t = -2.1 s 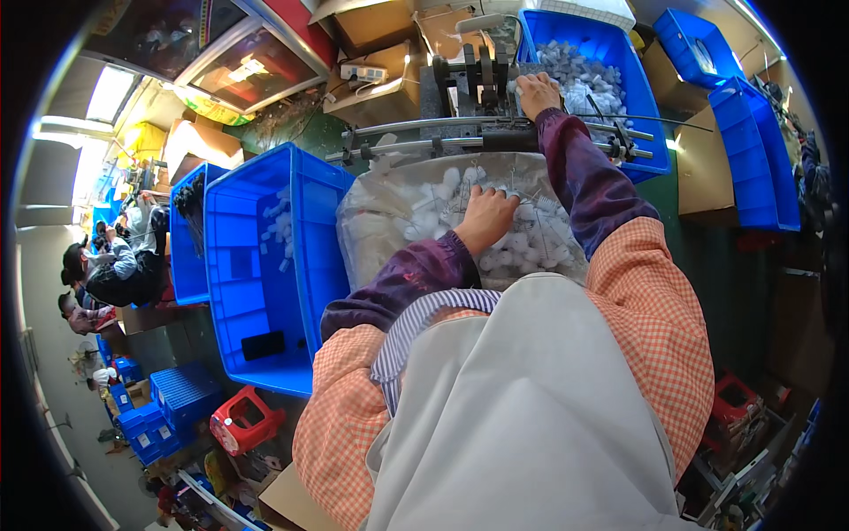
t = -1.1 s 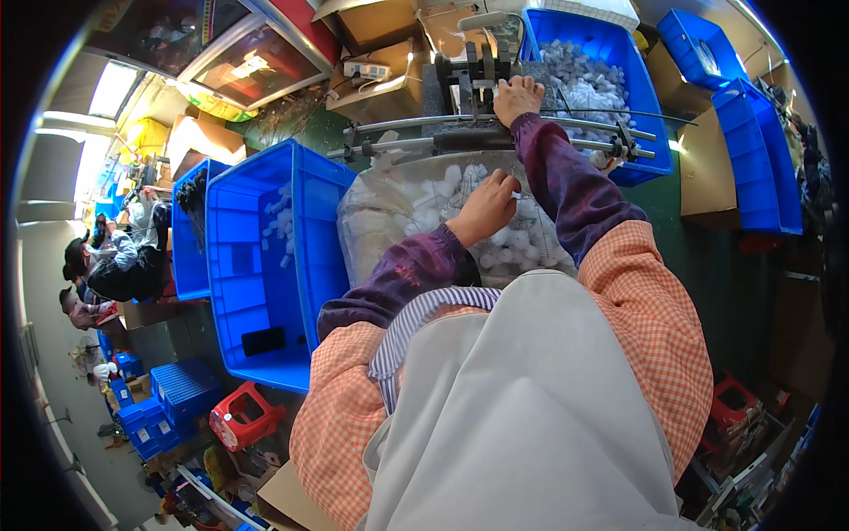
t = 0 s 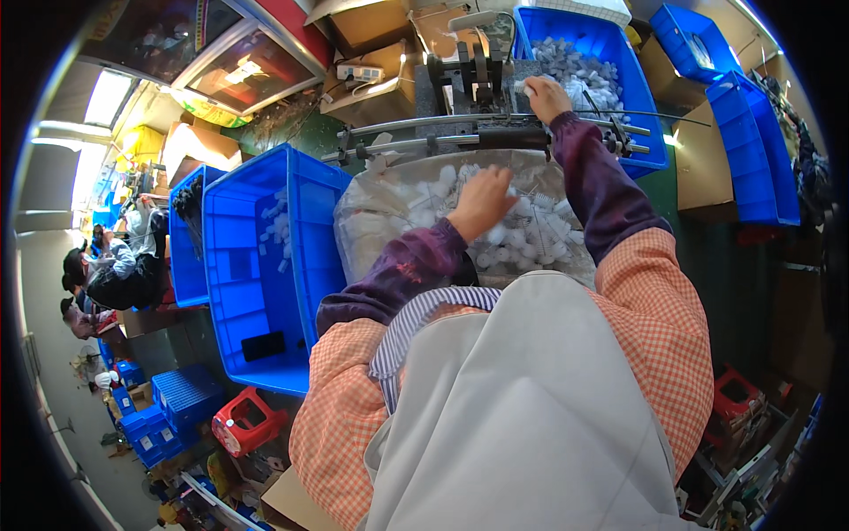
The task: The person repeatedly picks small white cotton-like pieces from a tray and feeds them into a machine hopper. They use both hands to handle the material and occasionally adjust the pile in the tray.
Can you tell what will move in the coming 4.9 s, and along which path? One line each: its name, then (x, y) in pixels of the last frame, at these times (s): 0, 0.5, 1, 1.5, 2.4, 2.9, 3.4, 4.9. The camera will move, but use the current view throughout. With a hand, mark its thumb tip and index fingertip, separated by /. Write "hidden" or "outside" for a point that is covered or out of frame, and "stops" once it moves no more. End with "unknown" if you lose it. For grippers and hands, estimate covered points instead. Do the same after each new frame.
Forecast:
small white wire-stem brush: (519, 88) (507, 84) (512, 83) (485, 85) hidden hidden hidden hidden
small white wire-stem brush: hidden hidden hidden hidden (523, 93) (505, 83) (509, 82) hidden
left hand: (511, 197)/(508, 175) (502, 203)/(510, 187) (506, 201)/(507, 187) (503, 189)/(510, 177) (524, 176)/(523, 149) (511, 213)/(518, 203) (500, 201)/(505, 190) (524, 217)/(526, 195)
right hand: (526, 87)/(525, 84) (515, 85)/(515, 81) (522, 92)/(529, 87) (498, 91)/(503, 86) (528, 95)/(525, 88) (514, 86)/(511, 80) (520, 92)/(527, 87) (522, 88)/(520, 82)

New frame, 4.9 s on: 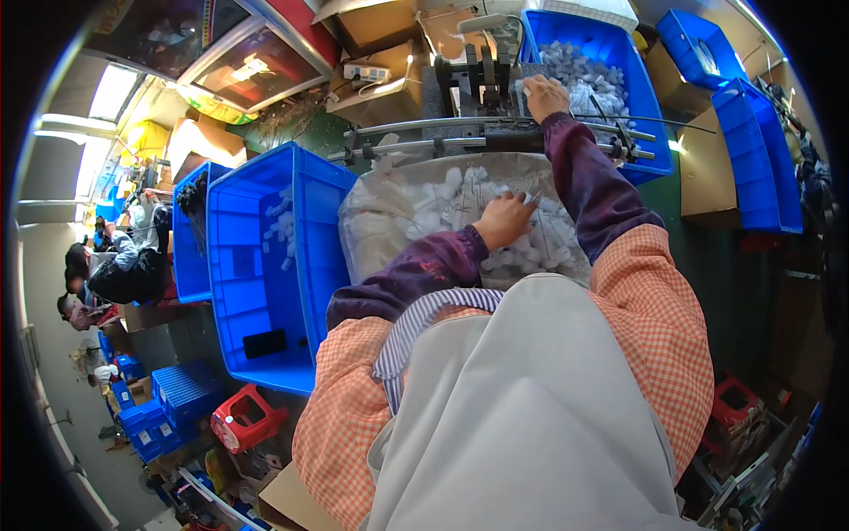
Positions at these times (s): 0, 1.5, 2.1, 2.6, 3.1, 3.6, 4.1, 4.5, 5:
small white wire-stem brush: hidden (514, 183) (537, 141) (517, 86) (515, 86) (518, 88) (491, 87) (521, 87) hidden
left hand: (527, 220)/(530, 198) (513, 186)/(514, 177) (528, 144)/(527, 132) (527, 224)/(529, 210) (525, 221)/(527, 213) (525, 216)/(528, 208) (519, 244)/(520, 217) (505, 234)/(510, 227) (526, 162)/(527, 151)
right hand: (527, 92)/(526, 86) (523, 94)/(525, 90) (537, 135)/(521, 122) (521, 88)/(520, 85) (515, 86)/(514, 83) (527, 97)/(535, 89) (503, 95)/(508, 91) (542, 91)/(540, 87) (545, 139)/(531, 128)

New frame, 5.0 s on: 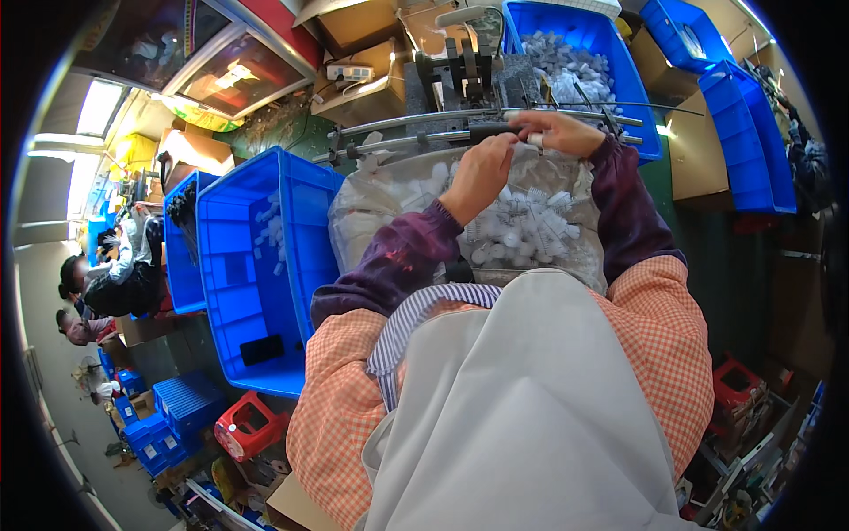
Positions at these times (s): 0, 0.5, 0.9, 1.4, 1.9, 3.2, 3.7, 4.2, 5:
small white wire-stem brush: (533, 138) (503, 77) (501, 78) (490, 78) (500, 79) hidden hidden hidden hidden
small white wire-stem brush: hidden hidden hidden hidden hidden (503, 79) (504, 77) (473, 79) hidden
left hand: (514, 152)/(515, 141) (504, 195)/(507, 192) (501, 198)/(504, 195) (507, 191)/(510, 186) (514, 187)/(529, 176) (529, 212)/(525, 199) (525, 197)/(530, 189) (522, 191)/(528, 178) (520, 142)/(523, 136)
right hand: (534, 129)/(519, 119) (512, 81)/(511, 77) (511, 80)/(508, 75) (501, 86)/(508, 81) (515, 86)/(519, 81) (512, 82)/(510, 76) (518, 83)/(524, 77) (488, 87)/(492, 81) (549, 109)/(536, 90)

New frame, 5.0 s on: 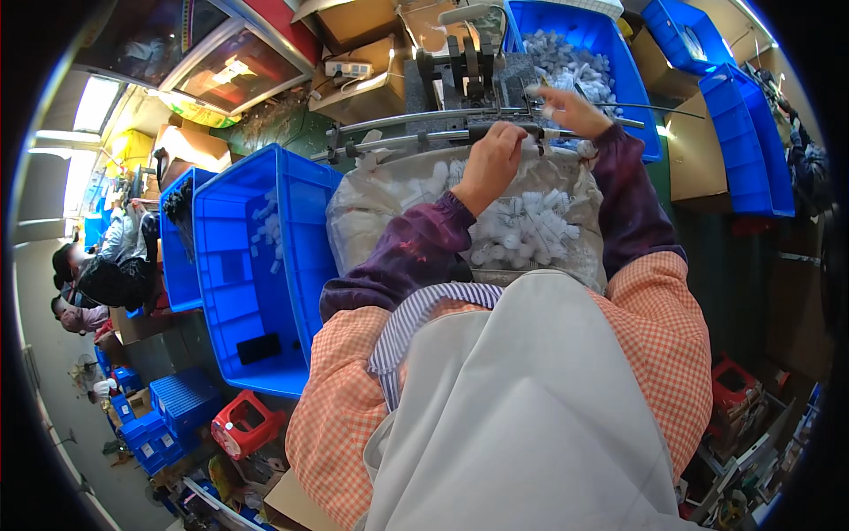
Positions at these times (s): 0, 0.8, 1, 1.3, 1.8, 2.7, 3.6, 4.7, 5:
small white wire-stem brush: (535, 90) (501, 76) (500, 77) (507, 75) (472, 78) hidden hidden hidden hidden
small white wire-stem brush: hidden hidden hidden hidden (454, 159) (494, 133) (500, 77) (494, 77) (523, 65)
small white wire-stem brush: hidden hidden hidden hidden hidden hidden hidden (444, 162) (471, 151)
left hand: (521, 143)/(524, 137) (479, 187)/(474, 184) (490, 191)/(485, 186) (468, 180)/(461, 175) (457, 158)/(449, 157) (487, 130)/(478, 126) (450, 197)/(437, 186) (440, 163)/(442, 153) (463, 150)/(465, 142)
right hand: (549, 109)/(537, 90) (509, 80)/(509, 75) (507, 80)/(505, 74) (515, 80)/(519, 77) (487, 86)/(492, 82) (510, 125)/(501, 119) (507, 76)/(507, 73) (509, 85)/(513, 81) (544, 70)/(549, 66)

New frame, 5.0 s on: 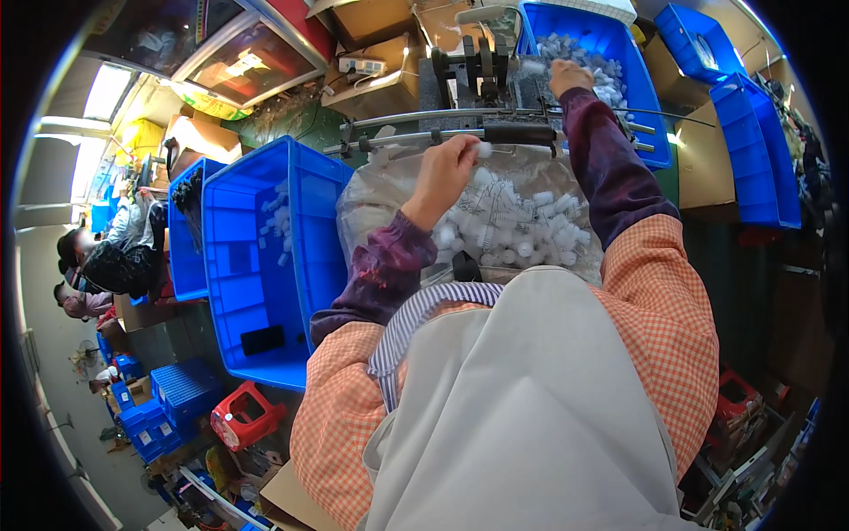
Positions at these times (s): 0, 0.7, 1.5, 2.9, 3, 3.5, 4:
small white wire-stem brush: (482, 150) (516, 78) (512, 79) (498, 79) (508, 78) hidden hidden
small white wire-stem brush: hidden hidden hidden (453, 171) (453, 169) (491, 136) (514, 78)
left hand: (474, 149)/(476, 141) (454, 204)/(442, 201) (449, 186)/(440, 187) (455, 172)/(454, 160) (455, 169)/(455, 159) (487, 141)/(482, 128) (468, 196)/(457, 185)
right hand: (554, 72)/(559, 68) (525, 83)/(522, 78) (519, 80)/(516, 74) (512, 87)/(517, 83) (525, 84)/(528, 80) (537, 105)/(525, 88) (524, 82)/(522, 77)

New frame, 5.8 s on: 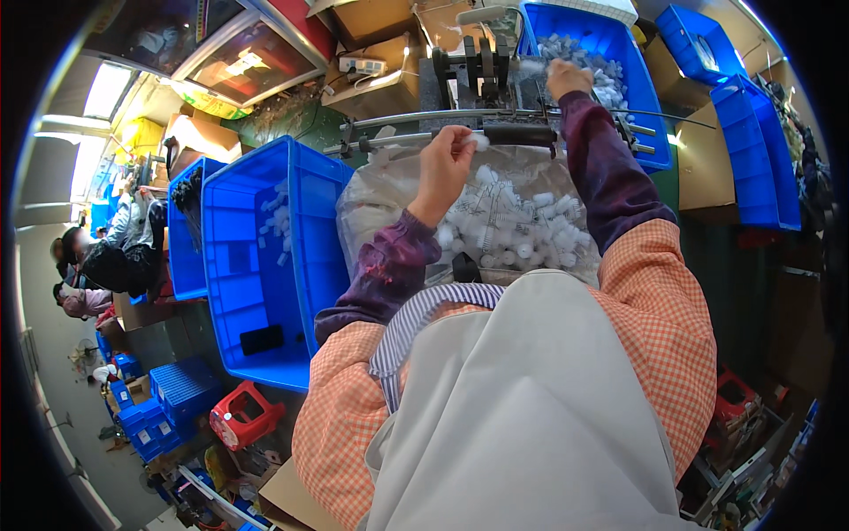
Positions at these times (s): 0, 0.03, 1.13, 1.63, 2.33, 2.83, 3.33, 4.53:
small white wire-stem brush: (531, 66) (546, 59) hidden hidden hidden hidden hidden hidden
small white wire-stem brush: (479, 141) (480, 139) (516, 79) (513, 79) (484, 78) (522, 79) hidden hidden
small white wire-stem brush: hidden hidden hidden hidden hidden (468, 157) (501, 131) (513, 79)
left hand: (469, 141)/(466, 134) (472, 141)/(469, 134) (455, 186)/(450, 179) (458, 188)/(453, 179) (450, 167)/(443, 168) (462, 159)/(464, 145) (495, 136)/(493, 121) (443, 205)/(431, 205)
right hand: (550, 75)/(555, 71) (561, 70)/(566, 65) (523, 78)/(523, 75) (522, 78)/(521, 74) (499, 87)/(504, 82) (538, 84)/(539, 79) (523, 119)/(514, 105) (521, 82)/(520, 78)

